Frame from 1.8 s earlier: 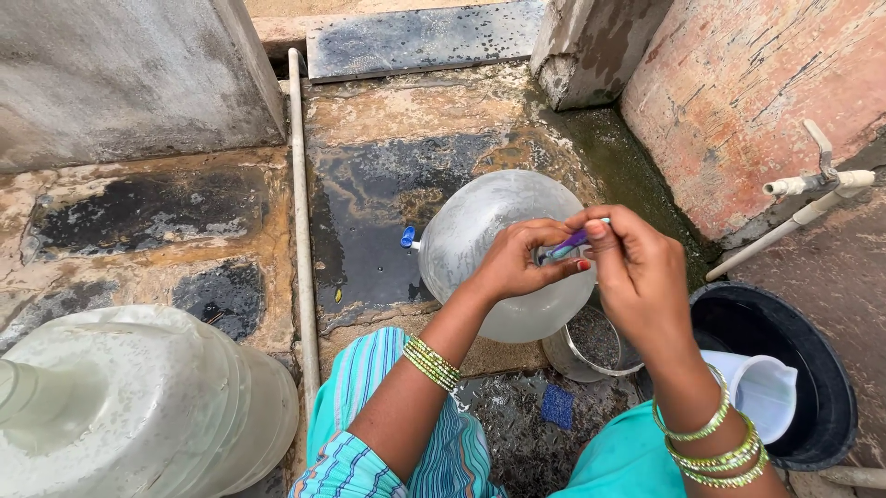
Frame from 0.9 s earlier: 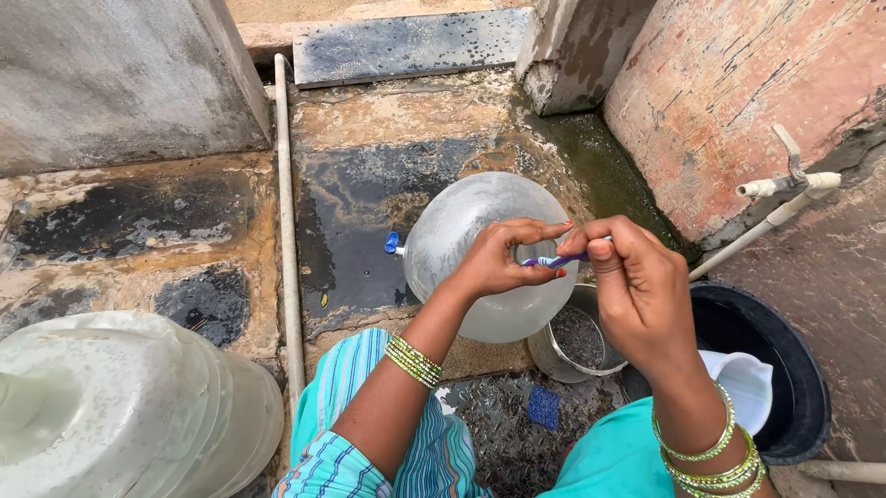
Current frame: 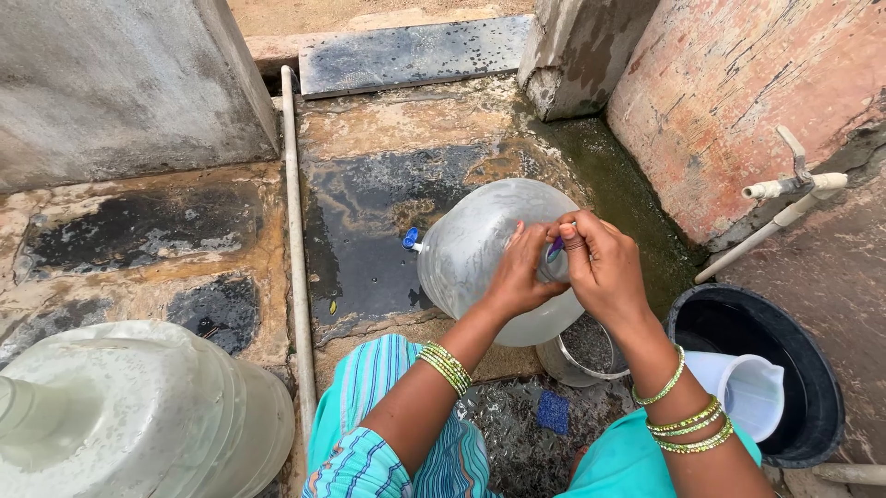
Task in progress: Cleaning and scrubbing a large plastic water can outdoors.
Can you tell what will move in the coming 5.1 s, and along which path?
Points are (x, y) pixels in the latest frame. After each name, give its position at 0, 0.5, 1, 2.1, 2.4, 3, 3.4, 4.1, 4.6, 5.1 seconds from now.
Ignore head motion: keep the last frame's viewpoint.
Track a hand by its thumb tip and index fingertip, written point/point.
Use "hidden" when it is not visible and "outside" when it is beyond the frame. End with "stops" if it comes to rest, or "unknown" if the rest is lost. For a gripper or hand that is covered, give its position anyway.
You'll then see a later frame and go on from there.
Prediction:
purple toothbrush: (558, 242) (545, 244) (544, 255) (563, 259) (538, 261) (530, 255) (554, 255) (548, 275) (563, 276) (541, 259)
left hand: (572, 294)/(563, 218) (568, 296)/(567, 229) (573, 277)/(563, 248) (563, 275)/(552, 252) (557, 270)/(544, 214) (556, 258)/(561, 215) (560, 277)/(561, 242) (566, 289)/(563, 255) (563, 291)/(570, 257) (558, 269)/(552, 228)
right hand: (561, 222)/(558, 228) (551, 223)/(547, 233) (561, 230)/(557, 231) (579, 237)/(567, 246) (542, 242)/(541, 240) (537, 240)/(539, 242) (577, 230)/(564, 237) (563, 267)/(556, 269) (588, 255)/(579, 271) (549, 251)/(549, 250)

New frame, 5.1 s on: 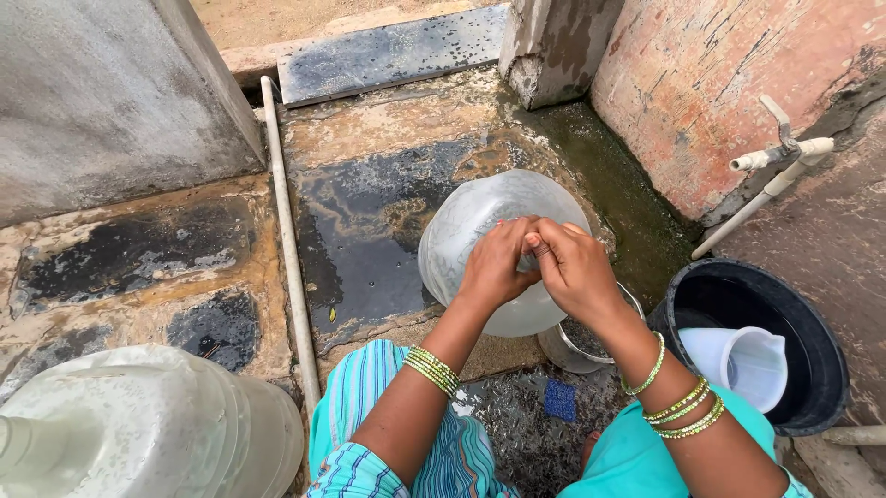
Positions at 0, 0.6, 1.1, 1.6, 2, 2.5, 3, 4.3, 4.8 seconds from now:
translucent water can with blue tap: (500, 250) (493, 254) (482, 258) (481, 262) (487, 259) (496, 254) (484, 255) stops
purple toothbrush: (527, 252) (518, 261) (520, 264) (525, 271) (520, 265) (520, 253) (514, 258) (518, 265) (508, 253)
left hand: (546, 260)/(538, 219) (551, 279)/(557, 216) (553, 282)/(548, 247) (548, 288)/(548, 251) (541, 289)/(540, 255) (540, 271)/(528, 211) (525, 279)/(532, 240) (542, 276)/(535, 245) (539, 268)/(536, 241)
right hand: (534, 243)/(535, 241) (523, 242)/(526, 246) (542, 251)/(537, 252) (540, 253)/(537, 258) (535, 250)/(533, 254) (523, 235)/(522, 236) (519, 236)/(518, 244) (533, 240)/(526, 252) (519, 248)/(511, 241)

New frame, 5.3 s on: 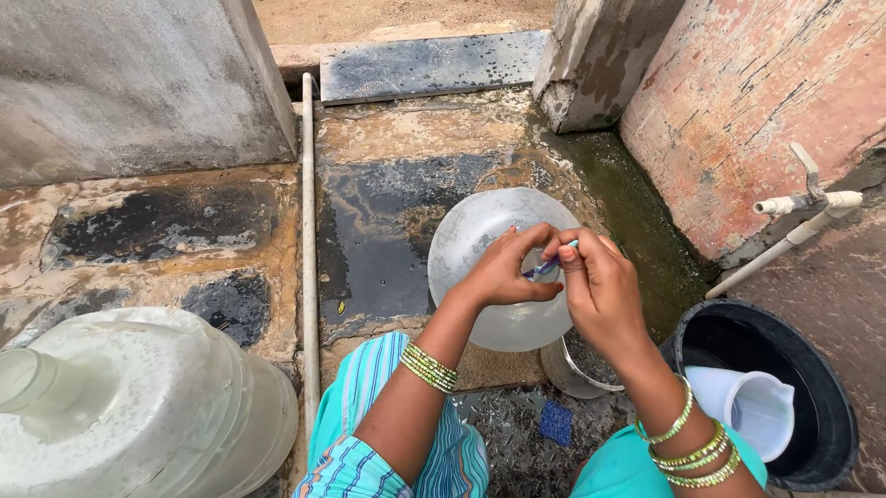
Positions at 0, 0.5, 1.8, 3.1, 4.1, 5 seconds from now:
purple toothbrush: (550, 263) (557, 271) (549, 274) (578, 268) (549, 271) (564, 268)
right hand: (563, 248)/(557, 253) (569, 259)/(561, 264) (555, 260)/(549, 262) (595, 247)/(580, 252) (560, 253)/(553, 258) (579, 244)/(568, 250)

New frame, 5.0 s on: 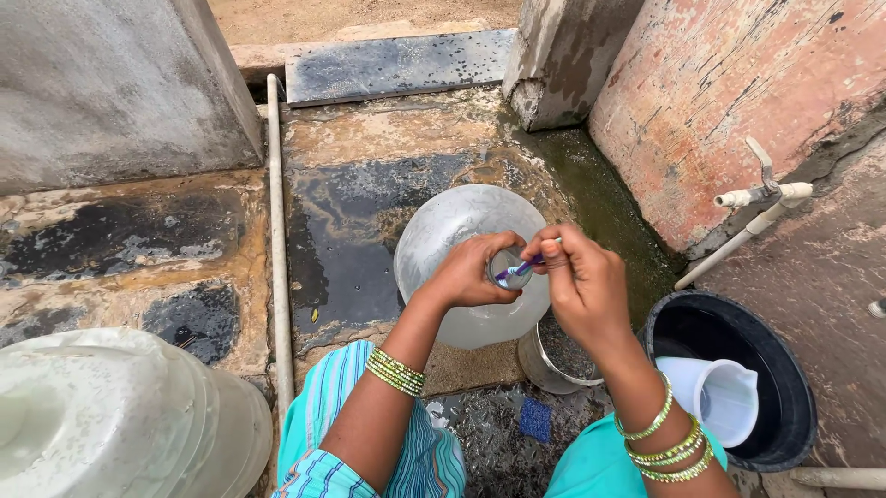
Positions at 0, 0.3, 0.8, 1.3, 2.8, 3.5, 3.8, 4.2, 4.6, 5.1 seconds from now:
purple toothbrush: (526, 264) (507, 261) (508, 260) (508, 264) (513, 261) (535, 252) (509, 264) (509, 271) (510, 266) (518, 267)
left hand: (517, 295)/(519, 251) (519, 280)/(501, 233) (534, 284)/(530, 236) (530, 275)/(519, 253) (530, 279)/(506, 227) (540, 280)/(532, 246) stops
right hand: (539, 239)/(530, 246) (508, 242)/(506, 247) (517, 242)/(511, 244) (523, 244)/(516, 247) (527, 236)/(521, 250) (550, 229)/(539, 234) (525, 245)/(520, 244) (514, 248)/(512, 257) (513, 248)/(512, 261) (519, 251)/(524, 268)

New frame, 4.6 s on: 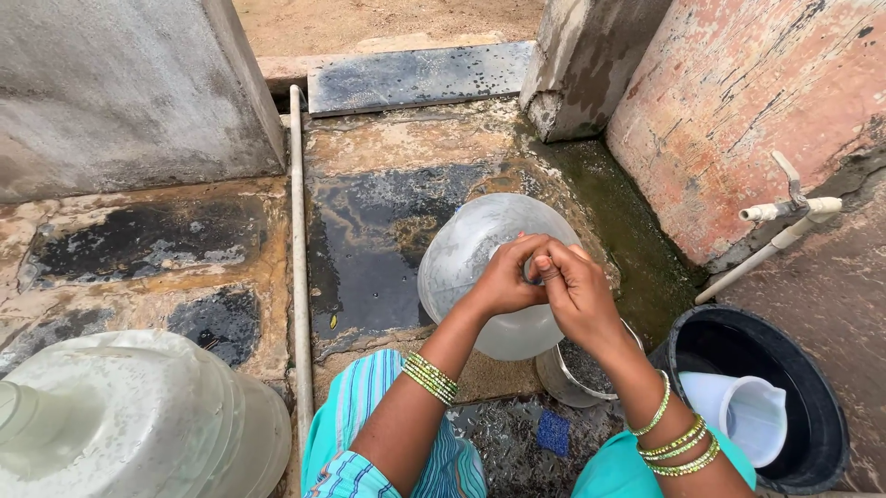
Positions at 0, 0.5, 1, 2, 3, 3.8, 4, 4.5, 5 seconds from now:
purple toothbrush: (541, 274) (550, 276) (547, 277) (553, 285) (546, 295) (525, 281) (533, 279) (563, 281) (559, 292)
left hand: (562, 291)/(558, 255) (563, 290)/(560, 260) (559, 285)/(557, 250) (568, 304)/(558, 267) (555, 313)/(564, 274) (553, 307)/(558, 250) (557, 305)/(560, 265) (561, 313)/(562, 271) (557, 313)/(560, 278)
right hand: (545, 257)/(543, 270) (552, 260)/(555, 277) (562, 260)/(564, 279) (572, 257)/(563, 274) (554, 282)/(556, 299) (532, 268)/(524, 272) (543, 266)/(534, 263) (572, 266)/(560, 268) (578, 266)/(566, 278)

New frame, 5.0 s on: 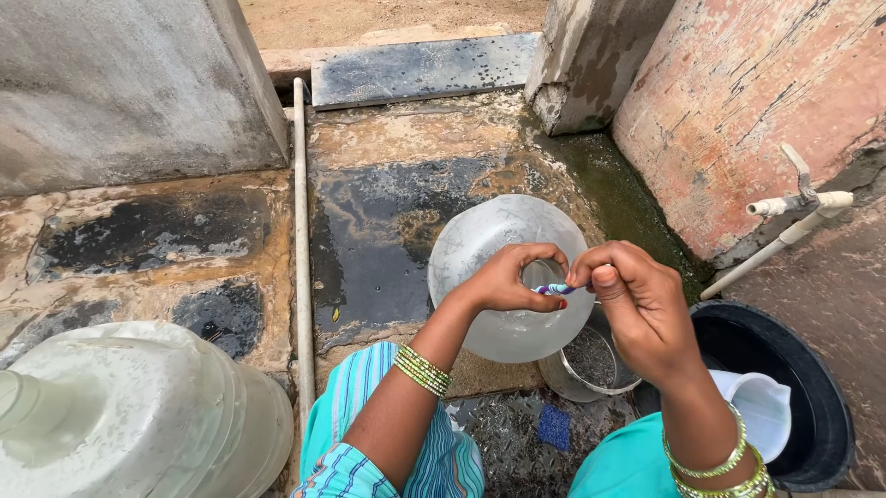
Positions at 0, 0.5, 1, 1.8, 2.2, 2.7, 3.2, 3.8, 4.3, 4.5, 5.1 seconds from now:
purple toothbrush: (562, 288) (552, 290) (554, 294) (556, 300) (567, 304) (548, 301) (542, 291) (536, 281) (541, 269) (545, 279) (558, 287)
left hand: (560, 309)/(564, 273) (557, 309)/(560, 274) (551, 285)/(550, 251) (555, 323)/(555, 280) (549, 317)/(551, 274) (547, 316)/(550, 274) (546, 322)/(551, 279) (559, 280)/(535, 242) (549, 310)/(565, 238) (561, 305)/(568, 257) (551, 302)/(559, 262)
right hand: (581, 262)/(570, 274) (572, 274)/(572, 289) (531, 280)/(537, 281) (576, 277)/(563, 287) (583, 290)/(580, 305) (557, 299)/(560, 312) (533, 305)/(546, 316) (534, 269)/(540, 282) (552, 257)/(542, 275) (554, 255)/(548, 272) (581, 264)/(571, 283)

